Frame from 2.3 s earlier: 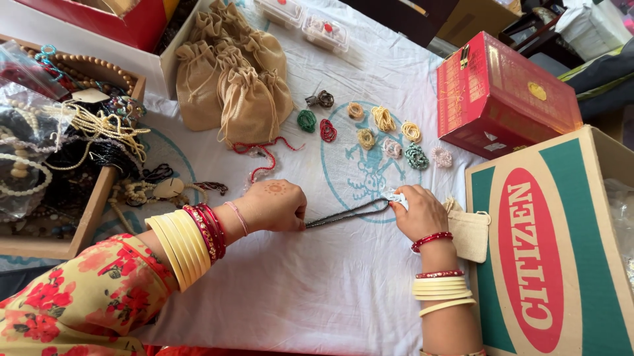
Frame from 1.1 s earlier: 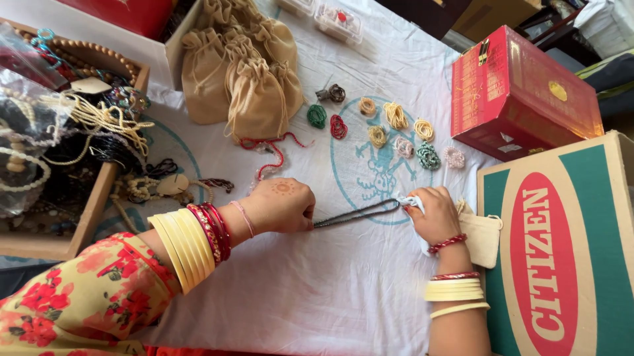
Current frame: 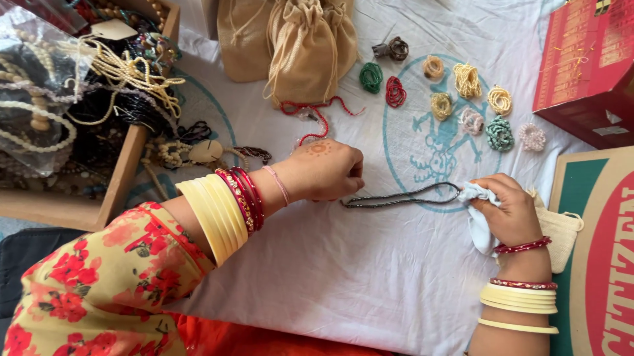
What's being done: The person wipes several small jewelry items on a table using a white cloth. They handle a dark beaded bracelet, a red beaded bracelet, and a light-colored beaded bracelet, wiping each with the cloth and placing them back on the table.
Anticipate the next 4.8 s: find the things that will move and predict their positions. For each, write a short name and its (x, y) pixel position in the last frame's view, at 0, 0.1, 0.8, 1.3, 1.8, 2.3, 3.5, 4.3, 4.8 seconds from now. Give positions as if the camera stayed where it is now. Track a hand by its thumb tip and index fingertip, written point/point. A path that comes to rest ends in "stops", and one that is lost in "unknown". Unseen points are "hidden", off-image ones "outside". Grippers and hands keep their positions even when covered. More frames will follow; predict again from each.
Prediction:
dark beaded necklace with round pendant: (401, 199) (397, 198) (405, 196) (410, 194) (391, 197) (407, 198) (416, 181) (409, 197) (396, 176)
white wiping cloth: (477, 208) (473, 207) (474, 201) (519, 206) (532, 225) stops
left hand: (358, 186)/(349, 183) (360, 196)/(348, 183) (354, 202)/(346, 190) (350, 196)/(344, 188) (349, 191)/(346, 187) (361, 188)/(362, 181) (392, 179)/(394, 186) (392, 180)/(393, 191) (378, 150)/(374, 161)
right hand: (473, 200)/(470, 185) (469, 199)/(467, 185) (471, 191)/(475, 178) (528, 189)/(539, 178) (428, 194)/(430, 188) (389, 209)/(393, 203) (406, 212)/(406, 196) (401, 214)/(423, 190) (416, 194)/(412, 180)

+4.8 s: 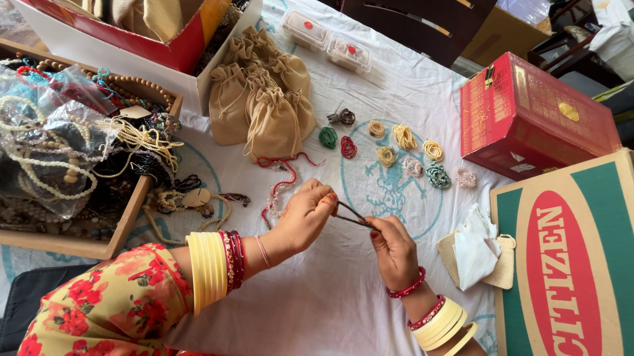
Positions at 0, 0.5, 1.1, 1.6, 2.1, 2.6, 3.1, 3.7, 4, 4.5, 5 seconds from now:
dark beaded necklace with round pendant: (352, 217) (359, 230) (378, 233) (355, 217) (344, 250) (407, 222) (416, 208) (338, 225) (382, 239) (358, 227) (366, 227)
left hand: (333, 197)/(332, 207) (337, 247)/(360, 190) (357, 226)/(352, 246) (349, 203)/(364, 206) (354, 225)/(366, 203) (352, 232)/(347, 228) (350, 204)/(352, 219) (337, 187)/(347, 177) (348, 239)/(356, 235) (356, 222)/(375, 222) (357, 228)/(374, 219)
right hand: (371, 230)/(365, 218) (379, 231)/(372, 223) (400, 230)/(402, 223) (364, 241)/(357, 238) (347, 266)/(348, 260) (470, 222)/(473, 219) (494, 212)/(494, 206) (341, 280)/(348, 274) (414, 246)/(416, 240) (361, 236)/(357, 229) (366, 236)/(360, 229)

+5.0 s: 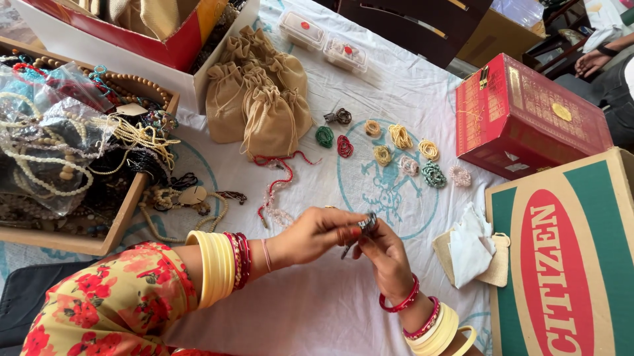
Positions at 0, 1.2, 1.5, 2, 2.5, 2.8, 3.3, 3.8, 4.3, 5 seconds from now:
dark beaded necklace with round pendant: (363, 228) (356, 240) (361, 237) (368, 234) (366, 226) (344, 220) (374, 240) (369, 244) (359, 230) (347, 233)
left hand: (354, 228)/(370, 220) (348, 233)/(356, 232) (348, 243)/(356, 230) (338, 234)/(343, 226) (355, 226)/(360, 234) (336, 188)/(349, 193) (358, 240)/(358, 251) (356, 256)/(368, 246) (342, 251)/(363, 234) (337, 259)/(336, 257)
right hand: (362, 237)/(356, 230) (361, 245)/(370, 219) (374, 235)/(374, 212) (369, 232)/(372, 225) (373, 230)/(374, 222) (343, 258)/(341, 249) (390, 233)/(382, 227) (368, 244)/(355, 235) (359, 245)/(351, 228) (362, 229)/(336, 223)

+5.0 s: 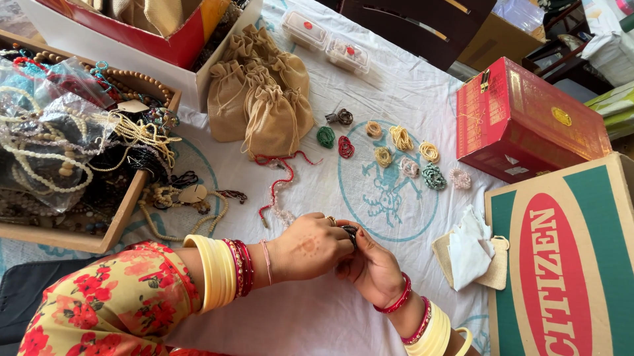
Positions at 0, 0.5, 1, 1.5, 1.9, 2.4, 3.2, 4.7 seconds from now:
dark beaded necklace with round pendant: (350, 234) (350, 248) (352, 237) (464, 201) (468, 223) (466, 209) stops
white wiping cloth: (470, 247) (470, 247) (470, 247) (470, 247) (470, 247) (470, 247) (495, 274) (485, 269)
red beaded strand: (285, 171) (285, 171) (285, 171) (285, 171) (285, 171) (285, 171) (285, 171) (291, 155)
left hand: (339, 260)/(338, 258) (347, 259)/(353, 243) (347, 256)/(358, 225) (355, 254)/(368, 217) (356, 255)/(370, 223) (353, 251)/(367, 221) (353, 248)/(367, 220) (286, 177)/(281, 173)
right hand: (364, 230)/(337, 224) (362, 235)/(342, 227) (357, 237)/(346, 219) (467, 203)/(461, 192) (471, 220)/(464, 214) (475, 225)/(487, 207) (485, 243)/(508, 215) (346, 233)/(346, 206)

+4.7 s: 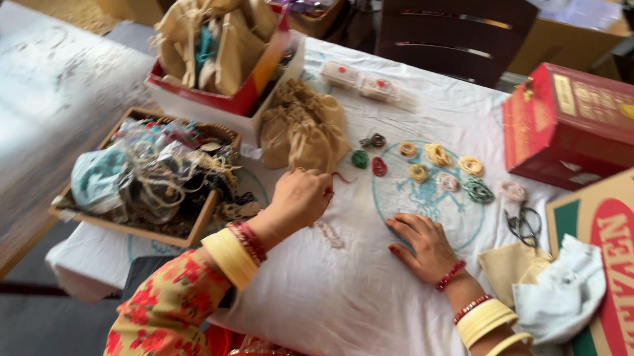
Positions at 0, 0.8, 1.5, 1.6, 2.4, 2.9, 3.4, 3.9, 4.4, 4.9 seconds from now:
red beaded strand: (337, 177) (416, 213) (408, 208) (407, 206) (406, 204) (405, 205) (404, 201) (402, 197) (401, 210) (424, 222)
left hand: (329, 193)/(325, 191) (402, 212)/(402, 198) (397, 238)/(401, 232) (397, 235)/(398, 232) (397, 231)/(392, 230) (394, 231)/(392, 232) (396, 234)/(396, 233) (405, 241)/(403, 227) (396, 214)/(403, 214) (409, 220)/(418, 215)
right hand: (392, 247)/(391, 221) (419, 227)/(418, 219) (409, 237)/(410, 232) (409, 237)/(410, 231) (407, 239)/(408, 234) (398, 243)/(404, 228) (402, 238)/(408, 219) (411, 234)/(419, 217) (401, 245)/(403, 221) (446, 232)/(445, 226)

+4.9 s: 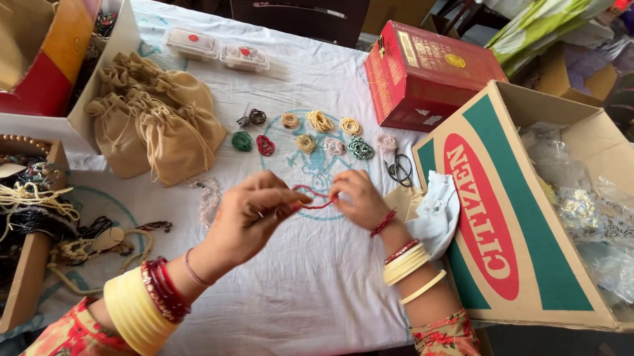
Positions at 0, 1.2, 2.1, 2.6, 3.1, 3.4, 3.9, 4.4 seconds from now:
white wiping cloth: (436, 213) (277, 215) (382, 188) (246, 207) (370, 191) (239, 197) (353, 189) (224, 199)
red beaded strand: (315, 199) (299, 213) (294, 209) (297, 205) (287, 203) (308, 195) (286, 203) (301, 199)
left hand: (300, 210)/(307, 200) (238, 221)/(237, 220) (209, 212)/(208, 209) (217, 214)/(216, 213) (219, 212)/(214, 212) (218, 210)/(218, 208) (218, 208)/(215, 209) (228, 209)/(226, 206)
right hand: (336, 201)/(334, 196) (305, 225)/(278, 199) (382, 197)/(377, 182) (279, 222)/(263, 217) (367, 201)/(367, 192) (248, 232)/(236, 204) (351, 199)/(346, 193) (248, 215)/(235, 195)

